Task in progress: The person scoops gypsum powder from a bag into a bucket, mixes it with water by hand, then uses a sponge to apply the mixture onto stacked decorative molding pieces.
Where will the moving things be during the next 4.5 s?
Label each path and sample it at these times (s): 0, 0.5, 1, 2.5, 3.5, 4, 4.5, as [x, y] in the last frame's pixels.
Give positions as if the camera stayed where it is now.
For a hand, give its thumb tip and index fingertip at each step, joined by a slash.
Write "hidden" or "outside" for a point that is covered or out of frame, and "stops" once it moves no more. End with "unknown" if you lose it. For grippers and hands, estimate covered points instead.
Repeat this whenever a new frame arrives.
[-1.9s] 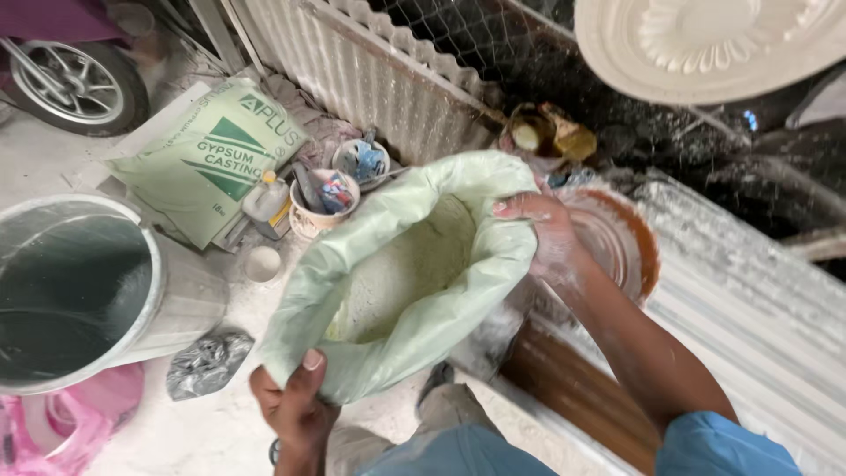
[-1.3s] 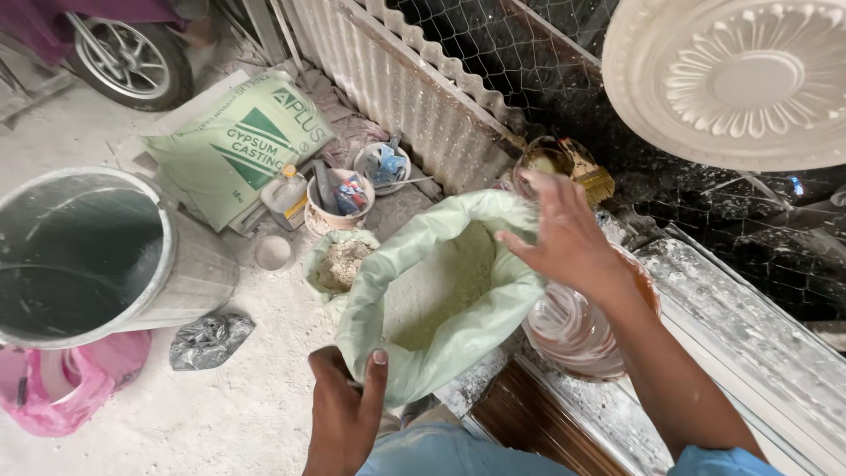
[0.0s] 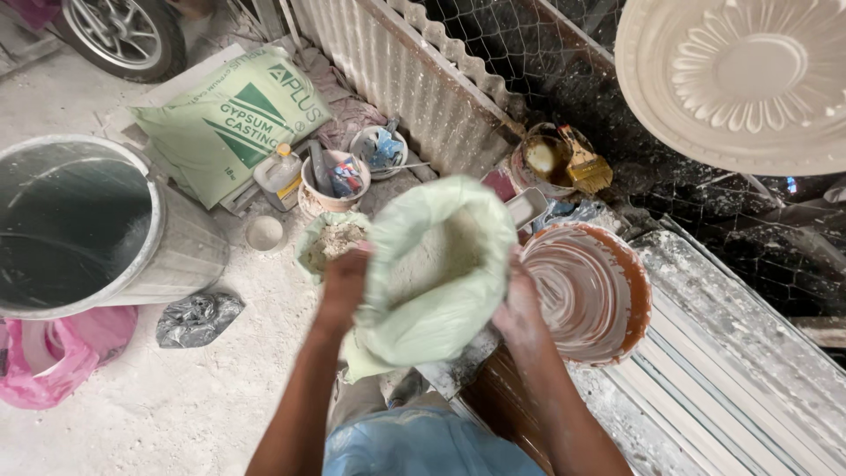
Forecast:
open light green bag of gypsum powder: [434, 275] [440, 272] [389, 272] [407, 282] [399, 282] [404, 274] [413, 274]
left hand: [371, 260]/[384, 250] [371, 235]/[369, 253] [361, 252]/[357, 249] [362, 253]/[361, 256] [348, 255]/[346, 260] [343, 239]/[337, 246] [363, 259]/[345, 249]
right hand: [510, 245]/[484, 243] [439, 276]/[440, 265] [418, 265]/[421, 252] [415, 276]/[417, 265] [381, 287]/[374, 265] [532, 261]/[522, 242] [570, 269]/[557, 256]

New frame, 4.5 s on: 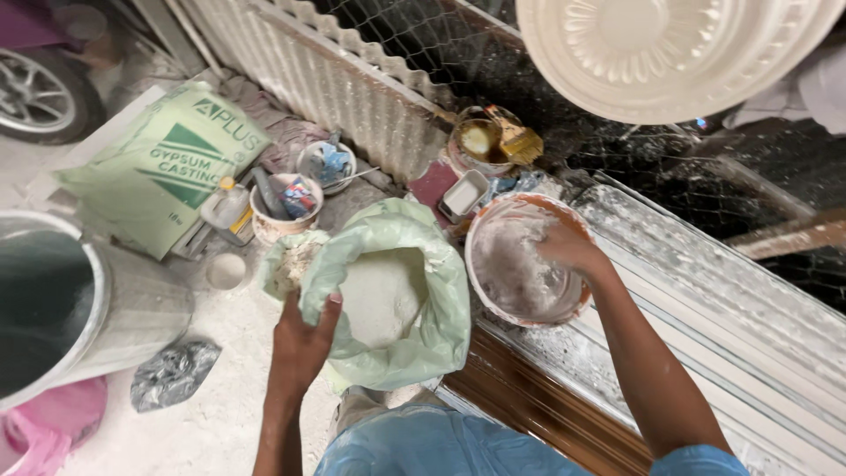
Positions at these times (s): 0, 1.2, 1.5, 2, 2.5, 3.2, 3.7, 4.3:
open light green bag of gypsum powder: [387, 297] [369, 307] [380, 301] [385, 299] [388, 298] [385, 289] [393, 296] [395, 298]
left hand: [333, 298]/[316, 293] [320, 310]/[316, 299] [331, 302]/[328, 295] [322, 294]/[320, 294] [324, 293]/[320, 295] [318, 295]/[320, 293] [342, 304]/[341, 289] [343, 303]/[344, 290]
right hand: [544, 247]/[529, 238] [387, 339]/[382, 319] [359, 319]/[355, 302] [503, 242]/[496, 231] [528, 247]/[528, 234] [411, 267]/[422, 235] [397, 321]/[411, 313] [378, 328]/[379, 318]

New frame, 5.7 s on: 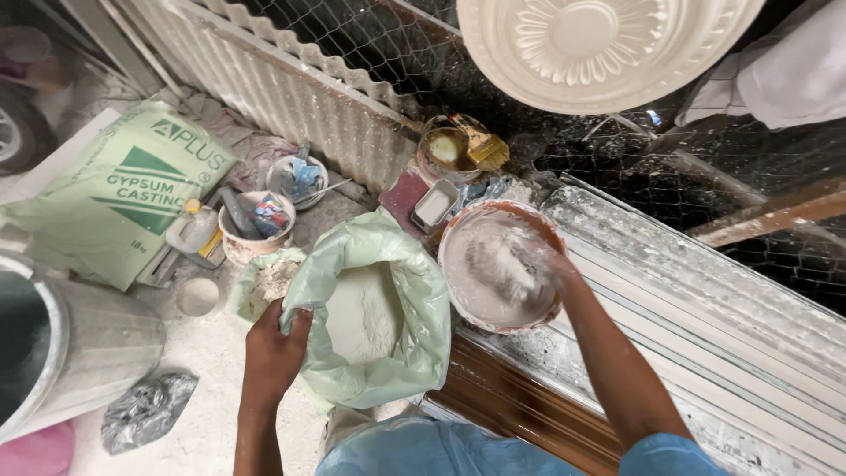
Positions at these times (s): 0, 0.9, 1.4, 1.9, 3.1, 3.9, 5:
open light green bag of gypsum powder: [370, 311] [385, 316] [388, 319] [379, 313] [391, 315] [394, 321] [369, 325]
left hand: [305, 309]/[301, 302] [332, 316]/[329, 308] [332, 311]/[331, 298] [326, 309]/[319, 294] [335, 301]/[320, 280] [341, 310]/[334, 289] [328, 291]/[308, 261]
right hand: [509, 236]/[504, 238] [388, 356]/[387, 349] [379, 357]/[380, 349] [344, 346]/[344, 336] [408, 306]/[402, 296] [373, 302]/[371, 297] [439, 285]/[426, 277]

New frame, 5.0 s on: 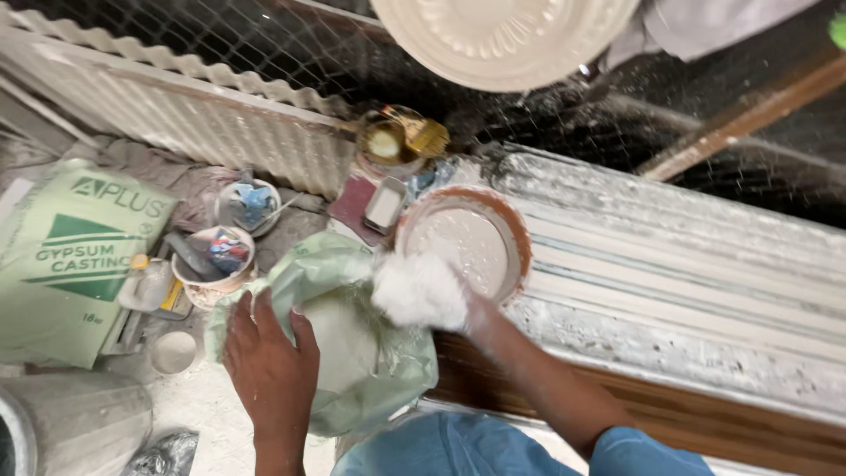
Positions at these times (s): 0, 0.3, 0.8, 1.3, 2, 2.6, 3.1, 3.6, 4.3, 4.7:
open light green bag of gypsum powder: [346, 337] [333, 348] [360, 333] [366, 327] [370, 330] [377, 336] [371, 344] [366, 332] [360, 333] [372, 342]
left hand: [295, 316]/[265, 293] [299, 315]/[272, 294] [301, 324]/[255, 304] [300, 337]/[263, 314] [310, 336]/[278, 311] [314, 337]/[288, 314] [293, 339]/[264, 322] [318, 337]/[275, 309] [312, 343]/[280, 312] [327, 349]/[300, 314]
right hand: [408, 274]/[394, 269] [452, 229]/[445, 227] [439, 266]/[433, 259] [382, 360]/[386, 350] [382, 366]/[381, 362] [359, 339]/[340, 348] [485, 223]/[474, 226] [485, 252]/[472, 244] [375, 367]/[377, 357] [347, 336]/[346, 322]

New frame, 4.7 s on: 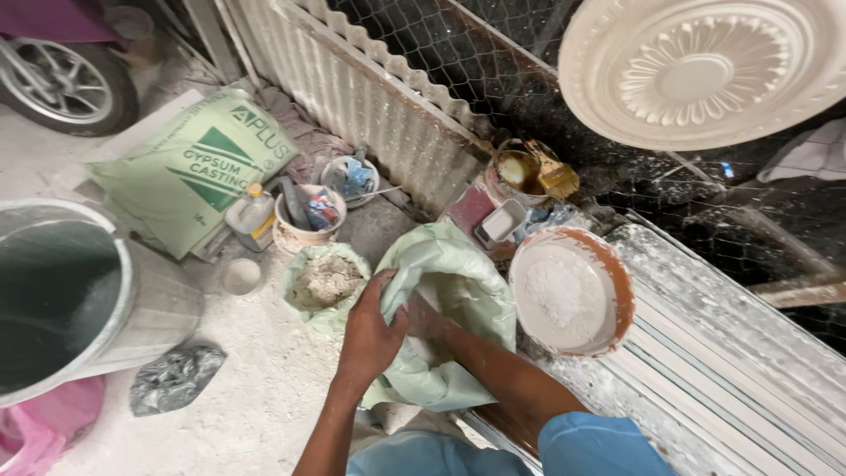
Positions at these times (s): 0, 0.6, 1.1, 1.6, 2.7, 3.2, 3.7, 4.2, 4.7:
open light green bag of gypsum powder: [443, 315] [448, 304] [440, 300] [440, 303] [444, 296] [447, 304] [444, 301] [437, 307] [421, 306]
left hand: [403, 304]/[393, 265] [403, 294]/[391, 258] [380, 288]/[367, 255] [379, 291]/[361, 257] [387, 287]/[373, 254] [393, 297]/[379, 263] [393, 295]/[380, 261] [383, 290]/[366, 259] [366, 287]/[346, 260]
right hand: [387, 313]/[389, 301] [416, 309]/[401, 324] [531, 264]/[513, 252] [564, 275]/[556, 266] [395, 319]/[404, 307] [371, 307]/[365, 295] [384, 354]/[382, 362] [450, 279]/[441, 293] [547, 265]/[540, 273]

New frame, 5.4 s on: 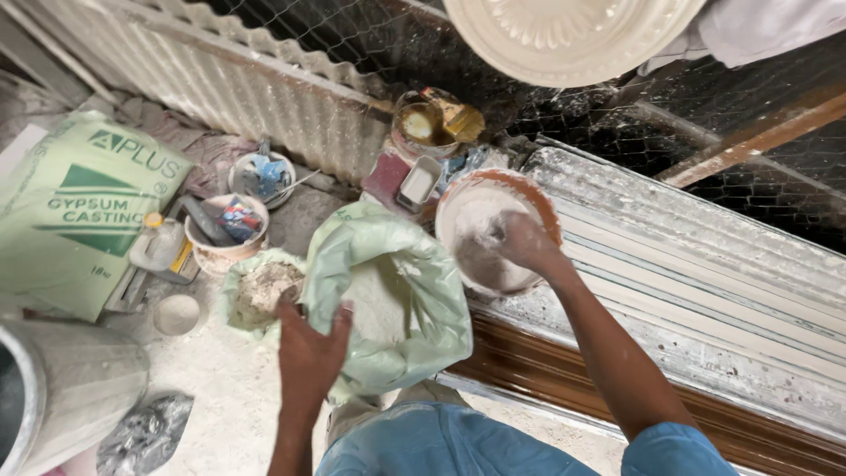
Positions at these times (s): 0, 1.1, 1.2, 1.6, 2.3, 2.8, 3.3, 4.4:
open light green bag of gypsum powder: [386, 299] outside outside outside outside outside hidden hidden
orange plaster-coated mixing bucket: [497, 231] [497, 231] [497, 231] [497, 231] [497, 231] [497, 231] [497, 231] [425, 231]
left hand: [346, 309]/[299, 292] outside outside outside outside [192, 442]/[183, 426] [329, 274]/[333, 256] [365, 235]/[352, 242]
right hand: [483, 250]/[489, 243] [225, 362]/[208, 345] [220, 371]/[213, 359] [175, 435]/[171, 425] outside/[213, 463] [242, 436]/[236, 403] [418, 263]/[417, 236] [486, 238]/[490, 250]

